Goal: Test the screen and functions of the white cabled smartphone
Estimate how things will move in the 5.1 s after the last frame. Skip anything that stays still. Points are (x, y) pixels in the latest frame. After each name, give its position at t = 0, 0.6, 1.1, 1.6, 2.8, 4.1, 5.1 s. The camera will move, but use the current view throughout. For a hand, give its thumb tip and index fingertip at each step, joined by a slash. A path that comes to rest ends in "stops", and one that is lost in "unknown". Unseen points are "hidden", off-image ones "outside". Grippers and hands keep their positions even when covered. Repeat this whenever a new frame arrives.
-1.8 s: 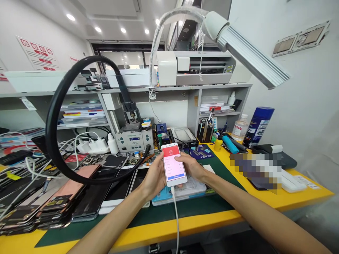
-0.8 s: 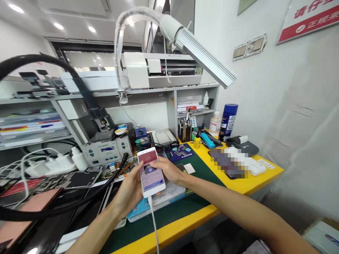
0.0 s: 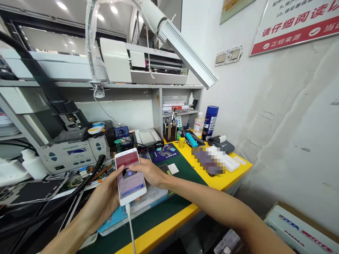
left hand: (127, 170)/(131, 162) (127, 168)/(136, 161) (123, 166)/(136, 161) (124, 167)/(136, 161) (125, 167)/(134, 160) (125, 167)/(136, 160) (126, 168)/(138, 161)

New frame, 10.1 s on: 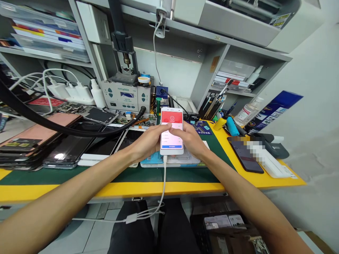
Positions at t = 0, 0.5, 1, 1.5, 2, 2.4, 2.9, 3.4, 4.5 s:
left hand: (173, 125)/(181, 130) (173, 126)/(179, 132) (172, 125)/(181, 129) (169, 119)/(180, 122) (164, 115)/(180, 123) (166, 114)/(181, 121) (165, 112)/(180, 119) (166, 115)/(182, 122) (166, 136)/(175, 123)
right hand: (169, 129)/(168, 129) (170, 130)/(168, 130) (168, 129)/(168, 127) (170, 127)/(168, 123) (174, 133)/(168, 124) (180, 114)/(167, 123) (177, 127)/(170, 121) (184, 111)/(169, 122) (180, 115)/(168, 124)

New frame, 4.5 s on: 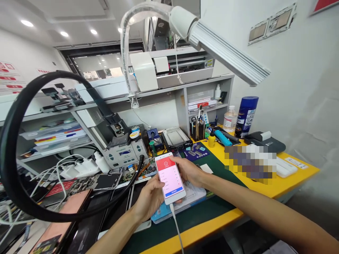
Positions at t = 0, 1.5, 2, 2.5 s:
left hand: (164, 184)/(170, 164) (160, 185)/(169, 163) (160, 190)/(169, 165) (158, 189)/(169, 169)
right hand: (170, 157)/(164, 168) (170, 165)/(165, 169) (169, 158)/(163, 168) (170, 156)/(161, 163)

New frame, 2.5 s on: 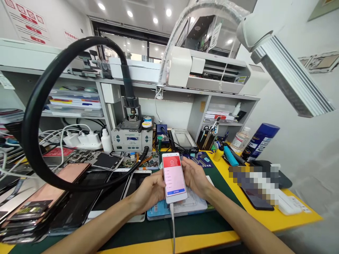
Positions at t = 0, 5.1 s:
white cabled smartphone: (174, 177) (173, 187)

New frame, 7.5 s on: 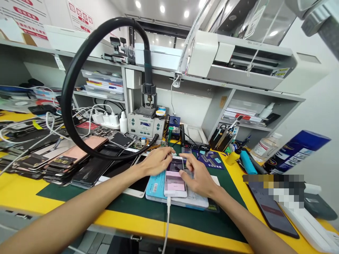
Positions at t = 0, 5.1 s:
left hand: (172, 154)/(176, 154) (172, 185)/(175, 178)
right hand: (183, 171)/(180, 156) (183, 167)/(182, 170)

